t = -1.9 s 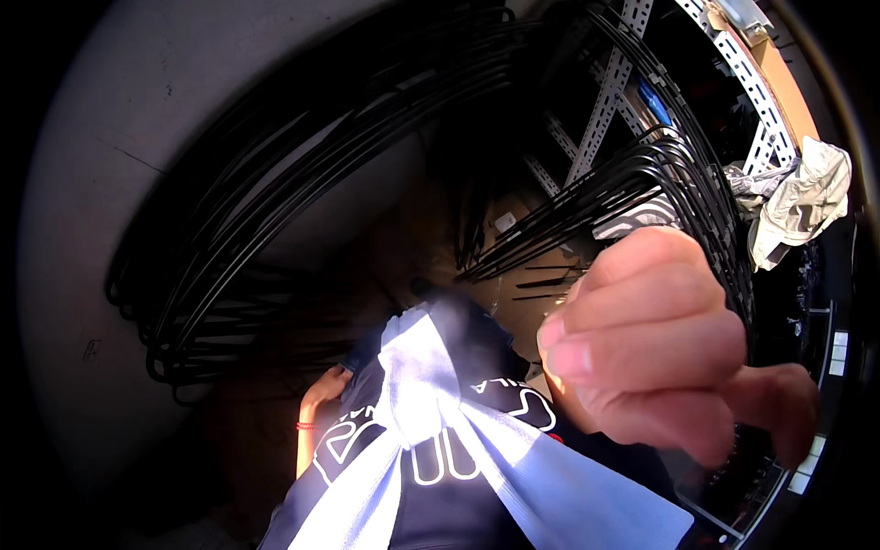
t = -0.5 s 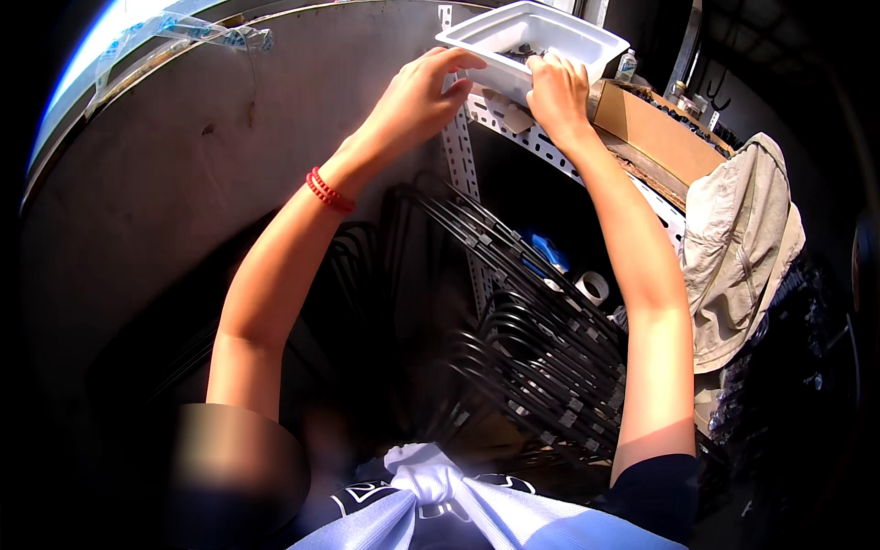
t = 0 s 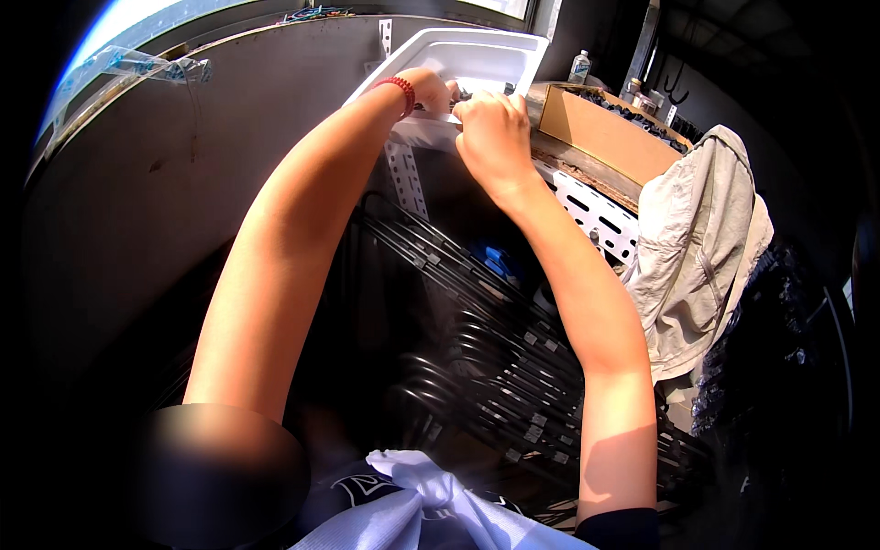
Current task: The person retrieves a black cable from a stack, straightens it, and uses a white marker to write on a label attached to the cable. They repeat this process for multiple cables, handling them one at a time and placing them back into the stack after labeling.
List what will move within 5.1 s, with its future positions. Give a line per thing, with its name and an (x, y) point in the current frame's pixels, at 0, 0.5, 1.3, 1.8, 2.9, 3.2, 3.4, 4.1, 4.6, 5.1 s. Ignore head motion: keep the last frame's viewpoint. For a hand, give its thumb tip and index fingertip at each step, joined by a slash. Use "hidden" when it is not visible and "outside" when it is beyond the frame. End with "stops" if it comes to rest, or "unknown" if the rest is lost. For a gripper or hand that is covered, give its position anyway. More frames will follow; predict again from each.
black U-shaped metal tube frame: hidden hidden hidden hidden (137, 423) (135, 427) (137, 437) (139, 452) (135, 464) (131, 464)
handful of black plastic clips: (461, 95) (451, 97) (402, 34) (271, 254) (154, 458) (145, 455) (149, 464) (147, 472) (141, 486) hidden
left hand: (442, 120)/(447, 85) (441, 117)/(432, 118) (394, 3)/(406, 5) (263, 228)/(279, 232) (139, 441)/(145, 434) (130, 438)/(137, 436) (131, 445)/(141, 450) (128, 458)/(141, 455) (122, 473)/(133, 470) (125, 468)/(133, 472)
right hand: (468, 119)/(458, 115) (473, 116)/(463, 114) (488, 82)/(484, 83) (273, 195)/(272, 181) (150, 426)/(146, 419) (153, 433)/(149, 426) (154, 439)/(147, 432) (138, 454)/(136, 446) (130, 468)/(133, 464) (121, 466)/(131, 468)

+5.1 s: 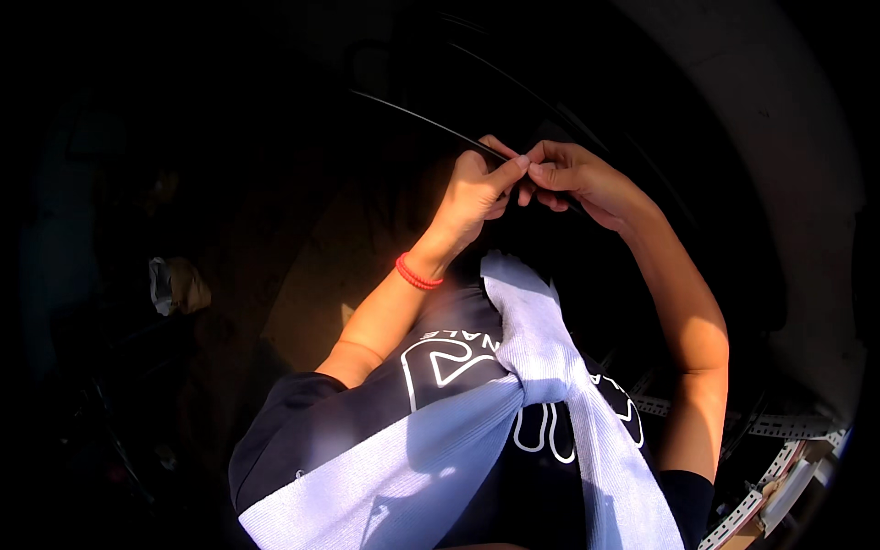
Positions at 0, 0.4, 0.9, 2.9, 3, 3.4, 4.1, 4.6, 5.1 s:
black U-shaped metal tube frame: (539, 173) (542, 175) (529, 170) (547, 183) (545, 185) (569, 195) (604, 230) (599, 236) (599, 238)
small black plastic clip: (529, 169) (534, 170) (523, 163) (528, 170) (526, 171) (514, 162) (502, 159) (500, 169) (503, 175)
left hand: (526, 158)/(516, 165) (527, 158)/(517, 163) (518, 152)/(508, 158) (515, 151)/(505, 159) (510, 151)/(506, 159) (545, 169)/(577, 221) (571, 185)/(587, 205) (649, 258)/(641, 271) (658, 271)/(642, 275)
right hand: (530, 155)/(534, 175) (534, 156)/(547, 204) (522, 150)/(539, 192) (543, 165)/(540, 188) (552, 175)/(546, 188) (562, 243)/(561, 210) (652, 263)/(669, 260) (656, 276)/(661, 270) (669, 292)/(669, 276)

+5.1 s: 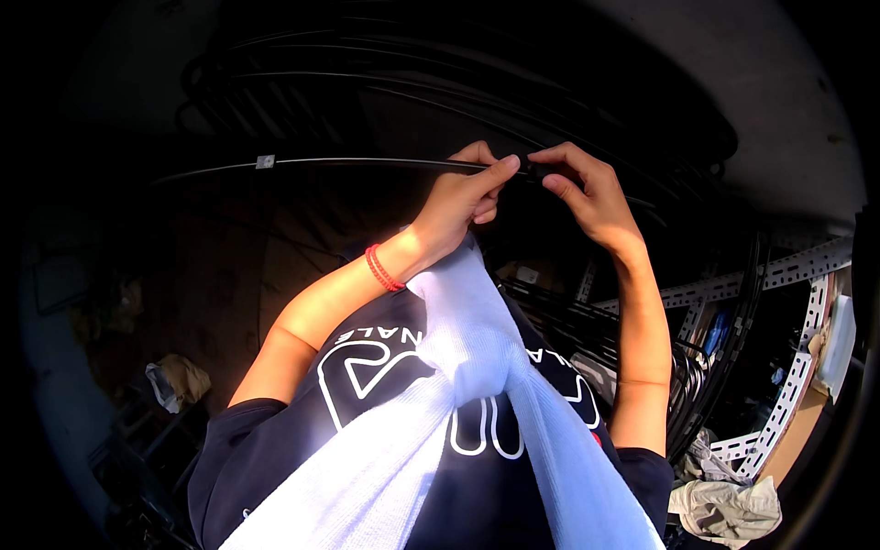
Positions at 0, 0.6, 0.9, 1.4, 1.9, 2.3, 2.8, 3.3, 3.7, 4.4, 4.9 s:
black U-shaped metal tube frame: (419, 162) (431, 174) (446, 182) (428, 169) (424, 156) (416, 155) (402, 176) (406, 169) (382, 178) (826, 339) (804, 426)
small black plastic clip: (265, 162) (277, 170) (292, 174) (267, 172) (262, 160) (254, 168) (237, 193) (225, 197) (180, 205) hidden hidden
small black plastic clip: (527, 166) (570, 194) (578, 203) (575, 195) (571, 184) (565, 182) (552, 189) (600, 190) (593, 211) hidden hidden
left hand: (511, 160)/(495, 176) (562, 185)/(542, 196) (571, 195)/(546, 204) (567, 190)/(535, 199) (561, 182)/(529, 192) (557, 181)/(526, 189) (536, 167)/(526, 195) (608, 180)/(604, 207) (633, 196)/(624, 242) unknown
right hand: (546, 179)/(538, 160) (573, 178)/(568, 197) (577, 188)/(589, 223) (572, 184)/(599, 216) (567, 175)/(590, 205) (561, 171)/(587, 202) (683, 202)/(668, 204) (685, 238)/(674, 231) (712, 282)/(697, 263) (783, 398)/(787, 351) unknown

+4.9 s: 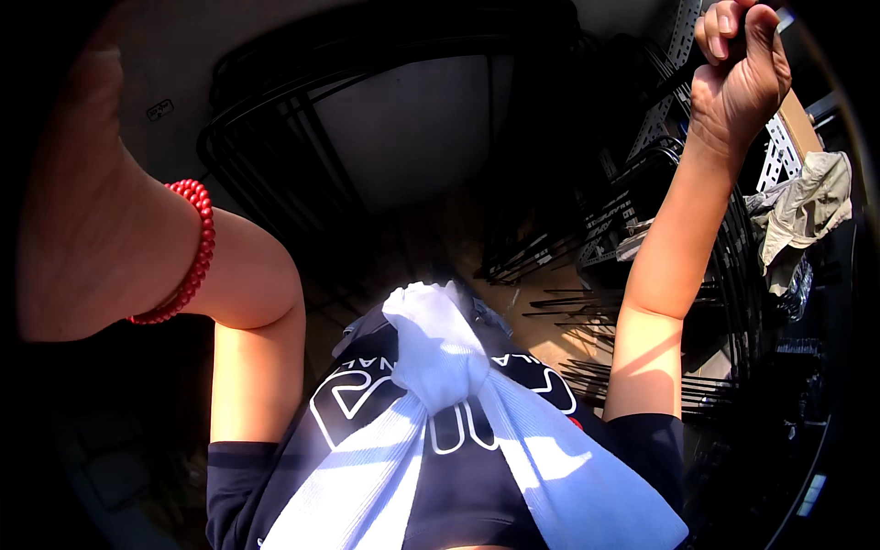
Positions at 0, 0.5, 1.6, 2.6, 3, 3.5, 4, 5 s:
black U-shaped metal tube frame: (725, 25) (764, 58) (658, 277) (697, 273) (698, 266) stops
small black plastic clip: hidden hidden (636, 196) (689, 219) (693, 220) (701, 229) hidden hidden
small black plastic clip: hidden hidden (705, 371) (719, 341) (724, 342) (726, 345) hidden hidden

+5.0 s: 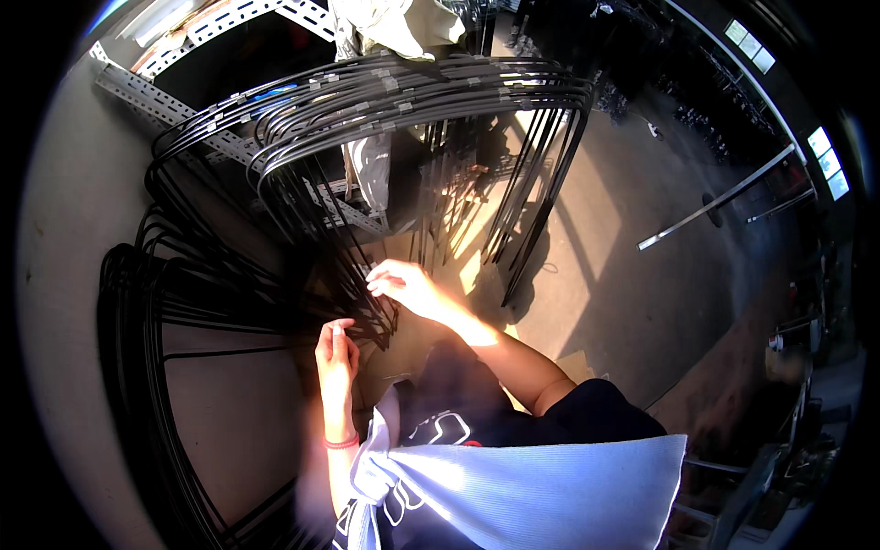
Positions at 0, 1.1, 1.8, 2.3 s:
black U-shaped metal tube frame: (419, 120) (432, 156) (432, 166) (427, 171)
left hand: (338, 324)/(353, 323) (440, 118)/(438, 136) (432, 124)/(436, 133) (430, 123)/(432, 136)
right hand: (377, 286)/(373, 280) (544, 111)/(532, 125) (534, 113)/(531, 123) (519, 118)/(519, 114)

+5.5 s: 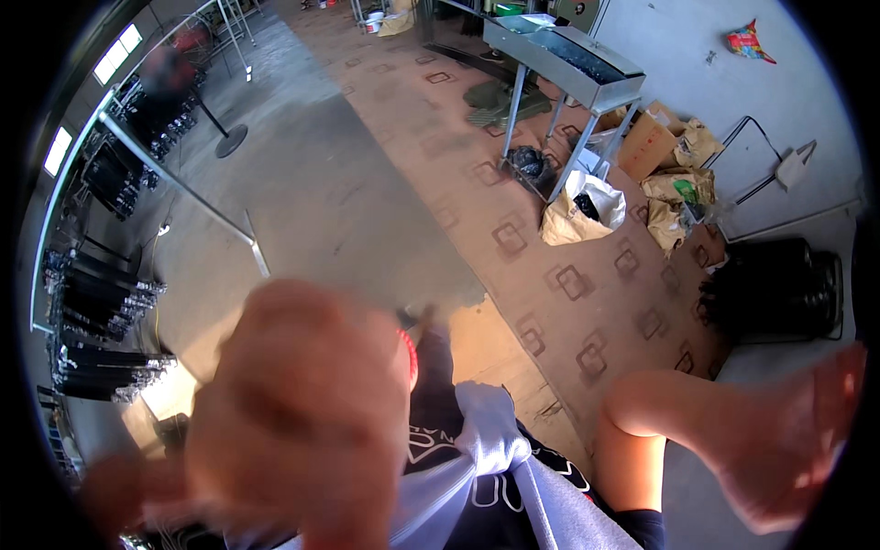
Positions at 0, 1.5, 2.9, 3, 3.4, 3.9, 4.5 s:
handful of black plastic clips: hidden (519, 35) (452, 17) (442, 18) hidden hidden hidden
white marker pen: hidden outside outside outside outside (498, 14) (283, 499)
left hand: outside/(249, 424) (517, 32)/(520, 34) (452, 13)/(456, 14) (441, 13)/(446, 16) outside/(466, 3) (476, 113)/(487, 122) (379, 427)/(396, 402)

